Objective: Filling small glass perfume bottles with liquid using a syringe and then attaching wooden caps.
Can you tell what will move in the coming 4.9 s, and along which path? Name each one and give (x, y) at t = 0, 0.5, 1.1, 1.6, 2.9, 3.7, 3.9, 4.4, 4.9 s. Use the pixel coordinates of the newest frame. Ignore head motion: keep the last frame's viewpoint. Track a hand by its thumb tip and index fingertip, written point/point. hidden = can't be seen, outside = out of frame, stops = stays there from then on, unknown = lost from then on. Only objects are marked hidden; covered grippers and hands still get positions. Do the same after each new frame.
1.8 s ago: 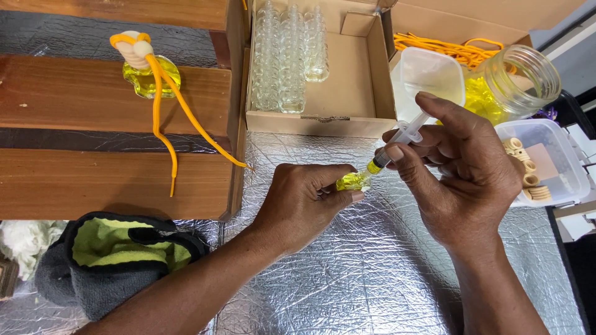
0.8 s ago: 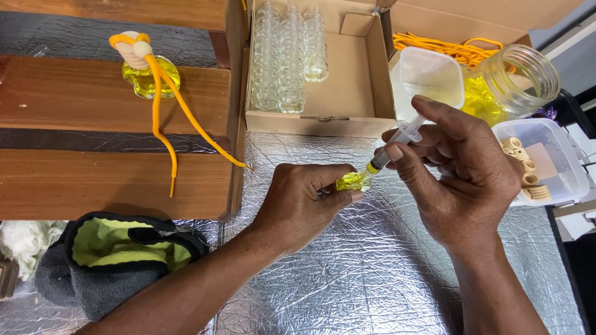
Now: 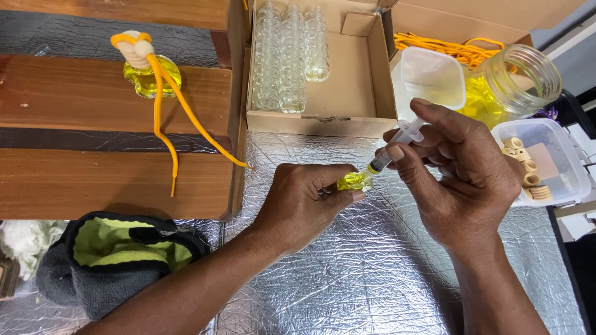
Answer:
small glass bottle of yellow perfume: (353, 181) (353, 181) (353, 180) (352, 174) (327, 170) (331, 170) (329, 173) (332, 170) (327, 175)
clear plastic syringe: (395, 146) (395, 146) (394, 146) (415, 142) (435, 128) (427, 133) (433, 131) (543, 102) (465, 87)
left hand: (364, 194)/(343, 199) (365, 194)/(341, 200) (364, 194)/(350, 194) (362, 191)/(363, 166) (334, 188)/(329, 146) (336, 186)/(332, 161) (336, 190)/(332, 156) (339, 185)/(334, 160) (324, 190)/(329, 166)
right hand: (391, 149)/(418, 109) (392, 147)/(420, 107) (394, 146)/(417, 112) (418, 145)/(450, 104) (431, 126)/(465, 94) (424, 130)/(458, 97) (428, 129)/(462, 94) (560, 94)/outside (468, 70)/(489, 31)

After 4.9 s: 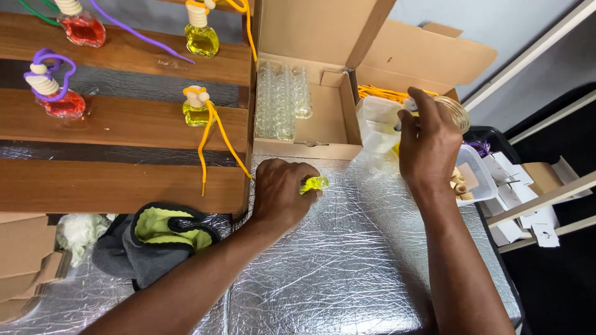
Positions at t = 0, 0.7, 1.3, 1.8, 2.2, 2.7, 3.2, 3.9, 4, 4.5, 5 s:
small glass bottle of yellow perfume: (315, 183) (315, 182) (319, 183) (332, 185) (332, 185) (333, 184) (325, 180) (325, 182) (325, 181) (323, 176) (321, 178)
left hand: (313, 195)/(316, 176) (313, 193)/(316, 178) (317, 192)/(320, 177) (330, 193)/(337, 177) (330, 194)/(335, 178) (331, 196)/(335, 179) (325, 190)/(327, 171) (323, 189)/(331, 175) (322, 188)/(330, 174) (317, 181)/(325, 161) (319, 181)/(327, 158)
right hand: (404, 110)/(412, 88) (382, 109)/(379, 94) (389, 154)/(383, 146) (381, 161)/(376, 152) (381, 159)/(377, 150) (379, 149)/(372, 144) (353, 157)/(348, 152) (334, 174)/(332, 161) (332, 175)/(331, 164) (327, 166)/(320, 164) (324, 166)/(315, 170)

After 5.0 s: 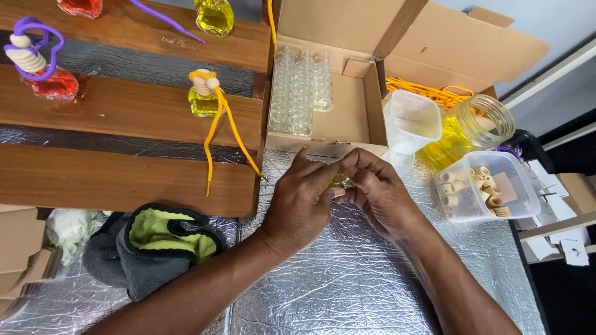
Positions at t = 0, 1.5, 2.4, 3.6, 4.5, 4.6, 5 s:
small glass bottle of yellow perfume: (340, 181) (328, 182) (354, 168) (395, 251) (403, 257) (387, 230) (396, 253)
left hand: (337, 185)/(348, 159) (328, 194)/(335, 170) (356, 185)/(349, 146) (399, 280)/(412, 229) (401, 282)/(412, 237) (390, 256)/(403, 210) (398, 280)/(407, 231)
right hand: (344, 169)/(332, 171) (476, 126)/(468, 116) (358, 191)/(360, 156) (391, 172)/(374, 147) (381, 171)/(364, 154) (379, 171)/(365, 156) (389, 171)/(371, 149)

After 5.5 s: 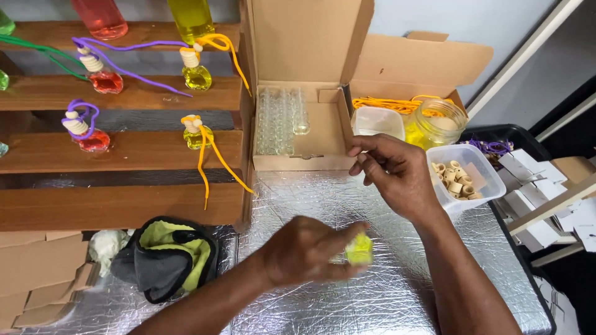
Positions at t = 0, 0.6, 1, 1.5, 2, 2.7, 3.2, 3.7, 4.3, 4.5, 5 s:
small glass bottle of yellow perfume: (359, 249) (353, 250) (340, 222) (342, 225) (355, 236) (308, 191) (310, 194) (309, 194) stops
wooden bottle cap: hidden hidden hidden hidden hidden hidden (427, 153) (372, 198) stops
left hand: (362, 263)/(360, 221) (353, 254)/(354, 214) (351, 252)/(351, 209) (351, 244)/(350, 203) (356, 255)/(357, 214) (315, 205)/(311, 179) (314, 207)/(311, 181) (310, 207)/(310, 178) (313, 207)/(318, 188) stops
right hand: (362, 156)/(350, 142) (465, 116)/(454, 104) (466, 157)/(462, 156) (450, 179)/(444, 172) (449, 175)/(440, 171) (439, 165)/(438, 161) (424, 157)/(424, 154) (378, 199)/(375, 190) (436, 190)/(433, 187) (438, 193)/(438, 183) (438, 201)/(435, 187)

